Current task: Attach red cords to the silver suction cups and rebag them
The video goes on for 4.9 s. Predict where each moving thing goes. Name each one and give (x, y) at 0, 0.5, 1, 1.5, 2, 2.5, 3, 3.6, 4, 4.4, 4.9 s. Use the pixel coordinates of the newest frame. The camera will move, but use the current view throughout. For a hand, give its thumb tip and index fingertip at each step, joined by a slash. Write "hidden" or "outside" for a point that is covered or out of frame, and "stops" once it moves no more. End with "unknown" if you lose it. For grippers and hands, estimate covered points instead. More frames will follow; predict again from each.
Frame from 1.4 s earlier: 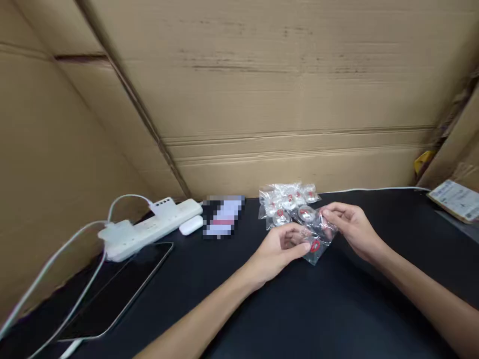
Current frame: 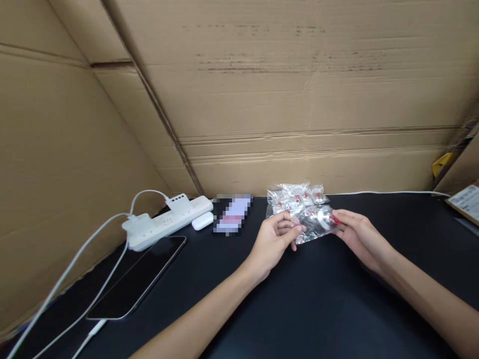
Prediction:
clear plastic bag: (311, 223) (309, 224) (352, 206) stops
silver suction cup: (323, 217) (308, 236) (310, 238) (312, 239) (314, 240) (313, 244) (299, 231) (311, 238) (310, 242) (310, 244) (303, 242)
silver suction cup: (326, 217) (310, 237) (313, 237) (317, 237) (320, 236) (321, 242) (326, 238) (330, 241) stops
red cord: hidden hidden hidden hidden hidden hidden (297, 236) (311, 238) (311, 243) (312, 241) (318, 250)
left hand: (308, 227)/(301, 226) (310, 230)/(299, 233) (312, 230)/(304, 225) (313, 234)/(308, 231) (325, 256)/(320, 233) (317, 256)/(323, 237) (309, 243)/(309, 225) (312, 242)/(317, 223) (313, 248)/(317, 230) (312, 253)/(310, 235) (303, 254)/(304, 241)
right hand: (333, 213)/(330, 216) (320, 222)/(320, 231) (356, 207)/(359, 210) unknown

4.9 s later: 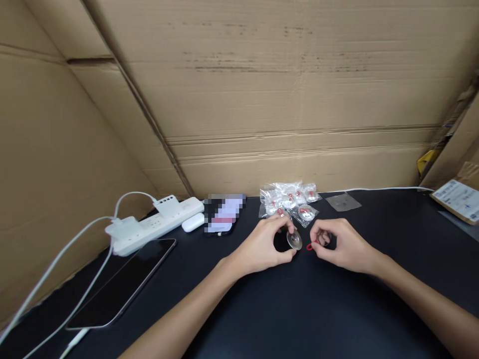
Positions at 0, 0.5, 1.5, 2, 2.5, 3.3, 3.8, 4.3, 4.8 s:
silver suction cup: (321, 237) (320, 236) (315, 237) (314, 238) (312, 235) (307, 235) stops
red cord: (309, 246) (308, 255) stops
red cord: hidden hidden hidden hidden hidden (306, 249) (305, 260) (305, 265) (308, 263)
left hand: (295, 251)/(296, 238) (295, 253)/(294, 245) (313, 263)/(322, 243) (311, 262)/(319, 245) (309, 257)/(319, 243) (295, 238)/(305, 235) (294, 238)/(303, 234) (294, 239)/(301, 232) (291, 234)/(294, 240)
right hand: (317, 245)/(316, 246) (320, 235)/(317, 238) (316, 234)/(315, 240) (316, 237)/(314, 241) (315, 231)/(316, 234) (317, 251)/(313, 251) (314, 257)/(309, 261) (310, 259)/(309, 258) (314, 255)/(314, 262)

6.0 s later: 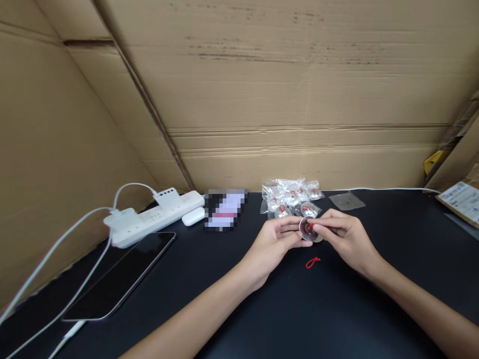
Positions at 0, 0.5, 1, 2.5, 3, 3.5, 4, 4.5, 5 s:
silver suction cup: (307, 229) (309, 226) (312, 227) (309, 232) (306, 234) (303, 232) (307, 230) (278, 233) hidden
left hand: (312, 233)/(315, 222) (310, 231)/(309, 219) (311, 232)/(311, 219) (314, 236)/(308, 228) (310, 236)/(302, 236) (305, 236)/(293, 235) (307, 227)/(308, 229) (282, 225)/(285, 229) (309, 234)/(311, 238)
right hand: (315, 227)/(307, 222) (314, 229)/(311, 225) (316, 225)/(313, 229) (312, 231)/(308, 237) (309, 236)/(304, 236) (305, 248)/(301, 217) (307, 244)/(305, 219) (318, 230)/(317, 227) (308, 235)/(312, 234)

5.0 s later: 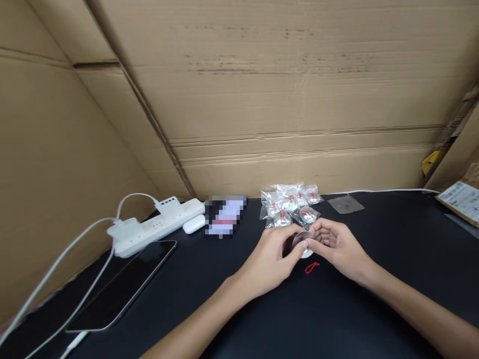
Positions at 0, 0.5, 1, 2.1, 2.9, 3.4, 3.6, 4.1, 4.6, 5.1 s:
silver suction cup: (303, 244) (288, 224) (304, 234) (304, 233) (289, 228) (291, 228) (286, 228) (291, 235) (300, 239) (309, 228)
red cord: (311, 267) (305, 260) (311, 231) (312, 233) (290, 227) (292, 227) (286, 227) (294, 234) (300, 238) (308, 229)
left hand: (305, 239)/(308, 242) (294, 224)/(296, 227) (310, 239)/(314, 232) (304, 232)/(307, 228) (294, 231)/(287, 229) (294, 232)/(287, 228) (291, 230)/(284, 227) (298, 230)/(287, 233) (294, 227)/(295, 226) (278, 239)/(279, 233)
right hand: (304, 240)/(309, 238) (311, 256)/(310, 263) (311, 233)/(307, 233) (312, 233)/(305, 235) unknown

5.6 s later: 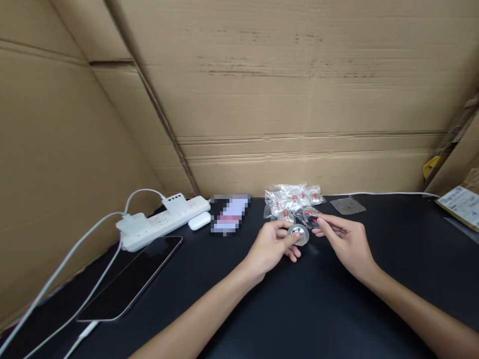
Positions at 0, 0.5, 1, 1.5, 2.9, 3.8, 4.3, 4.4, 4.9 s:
clear plastic bag: (348, 205) (348, 205) (348, 205) (348, 205) (348, 205) (348, 205) (354, 205) (354, 206) (319, 215)
silver suction cup: (298, 234) (294, 226) (294, 224) (302, 230) (304, 245) (311, 233) (366, 196) (364, 197) (333, 212)
silver suction cup: (311, 221) (307, 228) (309, 223) (306, 230) (309, 240) (313, 230) (366, 194) (364, 195) (332, 210)
red cord: (317, 219) (308, 223) (311, 225) (312, 230) (306, 240) (314, 231) (369, 196) (367, 197) (337, 213)
left hand: (307, 231)/(302, 232) (303, 224)/(304, 220) (306, 226)/(307, 215) (310, 243)/(309, 220) (309, 252)/(318, 233) (314, 241)/(315, 217) (345, 206)/(340, 203) (348, 209)/(342, 203) (318, 211)/(318, 211)
right hand: (318, 222)/(312, 216) (310, 238)/(303, 222) (310, 236)/(309, 217) (311, 230)/(312, 232) (303, 240)/(314, 244) (316, 228)/(319, 231) (369, 194)/(372, 197) (368, 194)/(371, 197) (340, 214)/(343, 213)

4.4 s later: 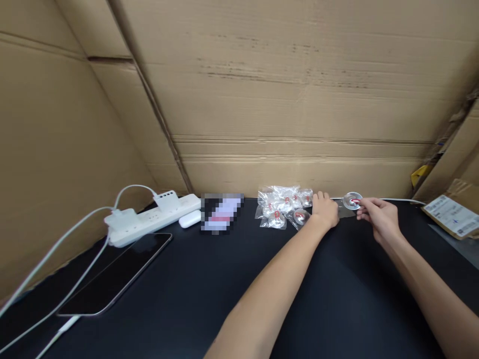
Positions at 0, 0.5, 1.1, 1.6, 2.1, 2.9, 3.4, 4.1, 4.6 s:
clear plastic bag: (344, 210) (308, 218) (289, 234) (291, 253) (292, 268) (290, 250) (293, 251) (292, 256) (295, 268)
silver suction cup: (352, 202) (321, 215) (309, 227) (303, 241) (295, 260) (290, 254) (295, 256) (294, 262) (298, 273)
silver suction cup: (352, 200) (321, 213) (310, 225) (304, 239) (297, 258) (291, 253) (297, 255) (295, 261) (300, 271)
red cord: (356, 202) (325, 217) (313, 229) (309, 237) (300, 260) (288, 255) (292, 255) (293, 260) (297, 271)
left hand: (339, 214)/(333, 208) (307, 214)/(308, 215) (287, 233)/(286, 235) (294, 250)/(298, 234) (302, 265)/(305, 252) (294, 239)/(285, 239) (287, 235)/(290, 227) (285, 239)/(284, 237) (293, 248)/(291, 258)
right hand: (356, 200)/(360, 202) (328, 218)/(331, 217) (316, 228)/(319, 229) (310, 238)/(311, 238) (302, 255)/(300, 252) (301, 241)/(300, 234) (307, 232)/(303, 228) (298, 241)/(298, 229) (294, 248)/(294, 250)

